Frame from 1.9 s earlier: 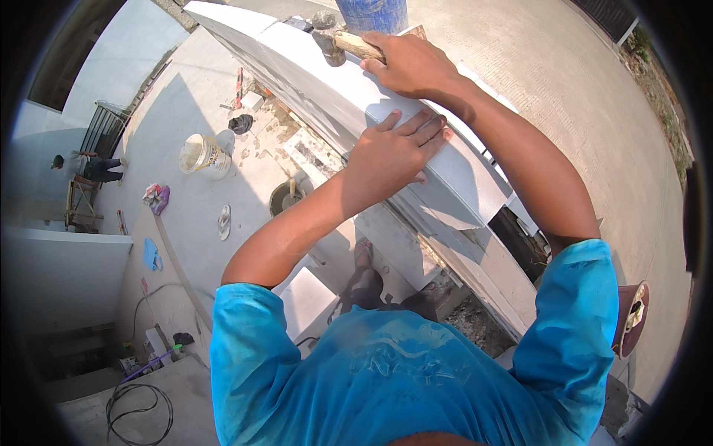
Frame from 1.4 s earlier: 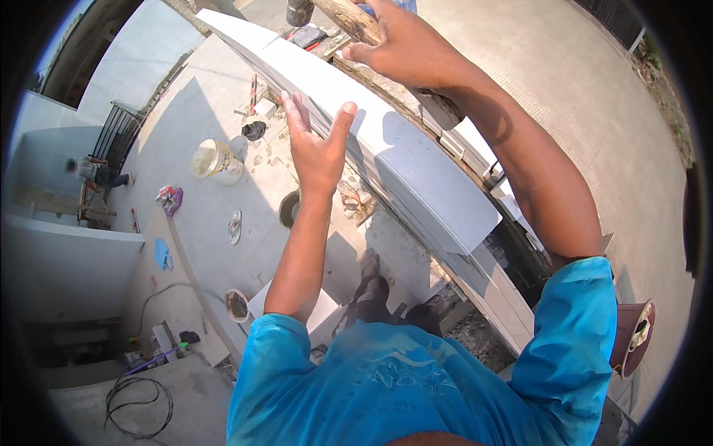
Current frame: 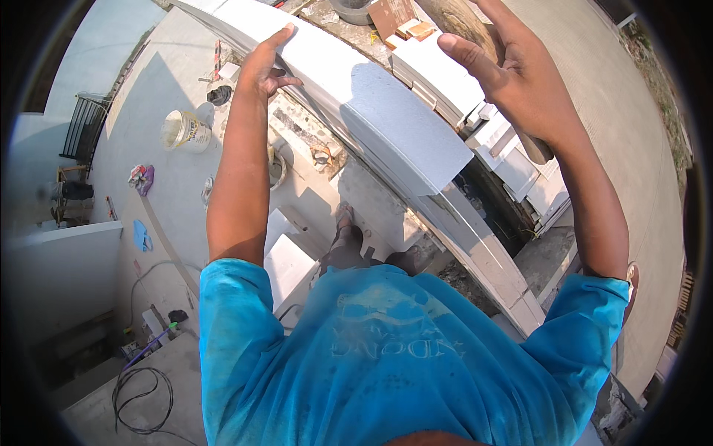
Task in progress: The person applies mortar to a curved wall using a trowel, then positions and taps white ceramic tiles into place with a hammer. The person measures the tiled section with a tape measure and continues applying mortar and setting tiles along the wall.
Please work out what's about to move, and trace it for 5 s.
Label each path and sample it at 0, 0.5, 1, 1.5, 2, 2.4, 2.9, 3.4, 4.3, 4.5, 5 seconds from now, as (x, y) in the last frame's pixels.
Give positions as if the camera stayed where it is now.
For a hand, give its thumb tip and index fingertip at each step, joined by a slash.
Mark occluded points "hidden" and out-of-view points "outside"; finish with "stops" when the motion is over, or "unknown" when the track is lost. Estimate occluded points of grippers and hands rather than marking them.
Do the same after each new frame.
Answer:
hammer with wooden handle: (462, 25) (437, 100) (545, 169) (493, 159) (507, 168) (453, 296) (442, 241) (433, 224) (355, 256) (316, 231) (264, 242)
left hand: (296, 30)/(288, 39) (304, 29)/(299, 36) (330, 43)/(318, 53) (348, 41)/(326, 54) (341, 50)/(343, 51) (344, 44)/(336, 46) (340, 42)/(330, 46) (326, 30)/(326, 40) (323, 305)/(327, 309) (315, 311)/(319, 317) (273, 272)/(277, 272)
right hand: (448, 45)/(459, 25) (455, 124)/(441, 81) (515, 174)/(522, 113) (496, 179)/(495, 127) (513, 210)/(519, 157) (442, 306)/(453, 291) (434, 230)/(438, 228) (421, 219)/(430, 210) (370, 274)/(370, 257) (336, 244)/(332, 230) (273, 238)/(271, 236)

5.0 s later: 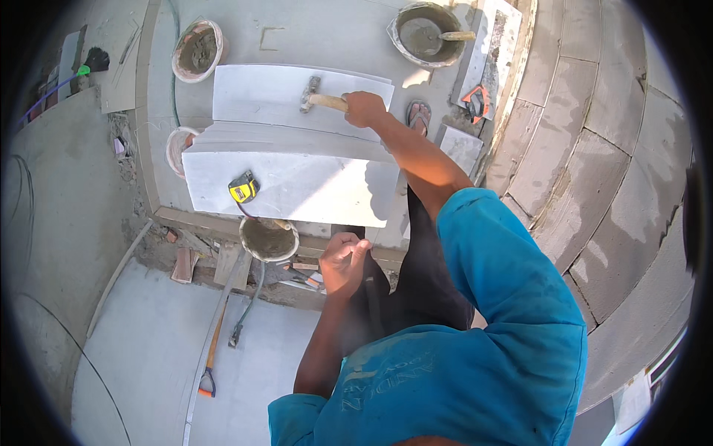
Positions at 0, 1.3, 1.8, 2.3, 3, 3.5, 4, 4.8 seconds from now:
mortar bucket with wire handle: (427, 35) (468, 166) (488, 310) (459, 337) (459, 309) (460, 300) (467, 300) (466, 305)
trowel with wooden handle: (440, 37) (486, 190) (475, 351) (506, 396) (495, 357) (478, 397) (514, 393) (439, 412)
left hand: (364, 240)/(366, 240) (418, 199)/(413, 165) (442, 330)/(459, 300) (437, 353)/(450, 332) (435, 336)/(454, 313) (439, 319)/(458, 295) (449, 317)/(467, 292) (453, 327)/(473, 303)
right hand: (351, 117)/(346, 106) (476, 233)/(490, 212) (453, 378)/(450, 361) (484, 404)/(489, 394) (466, 360)/(475, 364) (463, 394)/(464, 385) (510, 397)/(501, 387) (428, 414)/(422, 407)

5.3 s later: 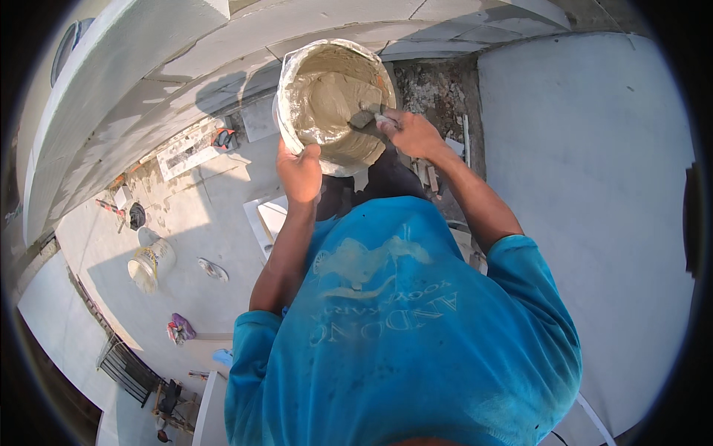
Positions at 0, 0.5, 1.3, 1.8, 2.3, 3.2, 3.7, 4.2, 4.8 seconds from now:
mortar bucket with wire handle: (335, 106) (357, 91) (364, 89) (387, 89) (439, 86) (410, 85) (406, 81) (418, 82) (305, 127)
trowel with wooden handle: (368, 116) outside (501, 8) (507, 11) (478, 99) (511, 52) (537, 29) (442, 89) (296, 17)
left hand: (315, 147)/(299, 123) (342, 130)/(323, 117) (347, 127)/(329, 115) (368, 123)/(350, 108) (416, 110)/(401, 87) (392, 113)/(373, 94) (384, 111)/(369, 96) (402, 115)/(384, 95) (305, 168)/(286, 160)
right hand: (384, 124)/(387, 123) (492, 32)/(490, 26) (512, 27)/(507, 31) (497, 39)/(507, 32) (487, 118)/(487, 113) (517, 74)/(522, 66) (550, 43)/(542, 51) (455, 108)/(458, 101) (316, 53)/(302, 58)

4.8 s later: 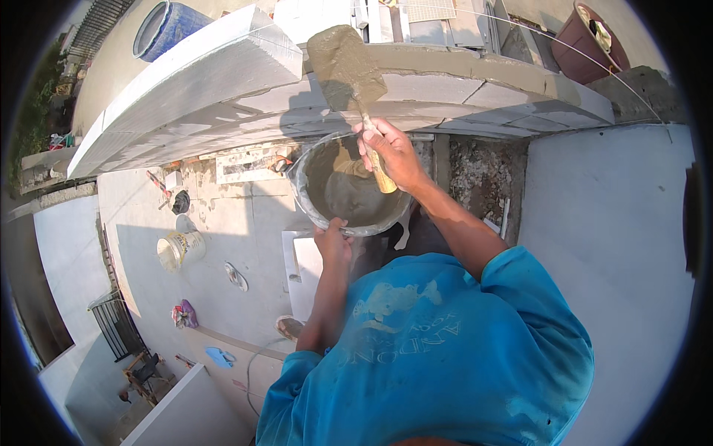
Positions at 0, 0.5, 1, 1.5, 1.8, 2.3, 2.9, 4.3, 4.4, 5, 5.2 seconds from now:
mortar bucket with wire handle: (351, 186) (290, 223) (289, 221) (296, 223) (294, 227) (296, 220) (299, 222) (317, 211) (319, 209) (317, 161) (316, 169)
trowel with wooden handle: (356, 95) (324, 73) (320, 84) (307, 76) (314, 88) (321, 98) (290, 108) (360, 217) (328, 166) stops
left hand: (342, 223)/(328, 210) (284, 261)/(272, 248) (281, 259)/(271, 246) (287, 263)/(276, 248) (286, 265)/(276, 252) (285, 258)/(275, 246) (289, 257)/(279, 244) (316, 241)/(306, 231) (320, 237)/(312, 230) (329, 176)/(325, 181) (334, 177)/(337, 186)
right hand: (367, 133)/(356, 132) (287, 117)/(300, 102) (315, 123)/(296, 120) (332, 89)/(298, 99) (337, 108)/(305, 122) (338, 117)/(311, 127) (314, 125)/(288, 147) (329, 241)/(340, 218) (338, 233)/(348, 213) (426, 228)/(432, 225) (413, 210)/(418, 206)

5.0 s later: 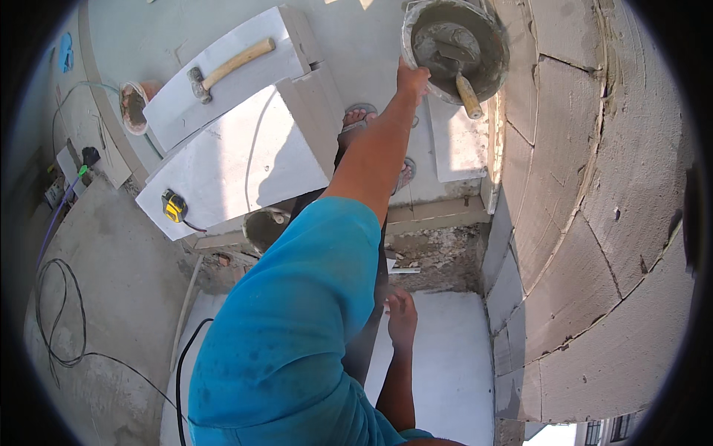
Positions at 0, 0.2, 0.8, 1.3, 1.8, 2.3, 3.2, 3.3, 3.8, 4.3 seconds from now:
yellow and black tape measure: (174, 205) (174, 205) (167, 199) (178, 96) (170, 101) stops
long white concrete block: (239, 162) (239, 162) (239, 162) (216, 176) (241, 179) (203, 207) (253, 244) (270, 275) outside hidden
left hand: (427, 73)/(411, 59) (433, 93)/(409, 87) (186, 189)/(157, 186) (193, 99)/(178, 86) (162, 221)/(172, 225) (129, 219)/(139, 230) (151, 256)/(139, 237) (153, 268)/(142, 252) unknown
right hand: (393, 297)/(396, 291) (415, 283)/(418, 275) (415, 244)/(420, 235) (337, 158)/(364, 138) (324, 144)/(350, 132) (313, 138)/(358, 141) (286, 281)/(270, 271) (310, 312)/(298, 305) outside unknown

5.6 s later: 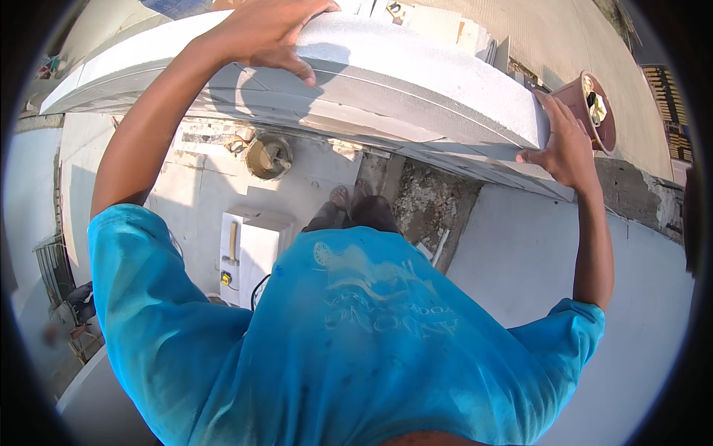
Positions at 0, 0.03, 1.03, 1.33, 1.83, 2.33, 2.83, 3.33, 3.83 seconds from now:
hammer with wooden handle: (233, 242) (233, 242) (233, 242) (233, 242) (233, 242) (233, 242) (237, 240) (222, 239) (276, 220)
long white concrete block: (418, 87) (425, 88) (466, 108) (455, 99) (435, 85) (403, 75) stops
left hand: (317, 72)/(334, 29) (319, 71)/(335, 29) (259, 61)/(315, 9) (268, 61)/(327, 10) (302, 57)/(347, 9) (282, 164)/(314, 161) (244, 244)/(231, 245) (228, 234)/(219, 232) (249, 222)/(240, 234)
right hand: (530, 158)/(541, 93) (529, 158)/(540, 93) (572, 171)/(571, 154) (573, 169)/(572, 155) (575, 187)/(571, 172) (299, 187)/(296, 161) (405, 203)/(411, 203) (314, 228)/(319, 229) (277, 201)/(295, 174)

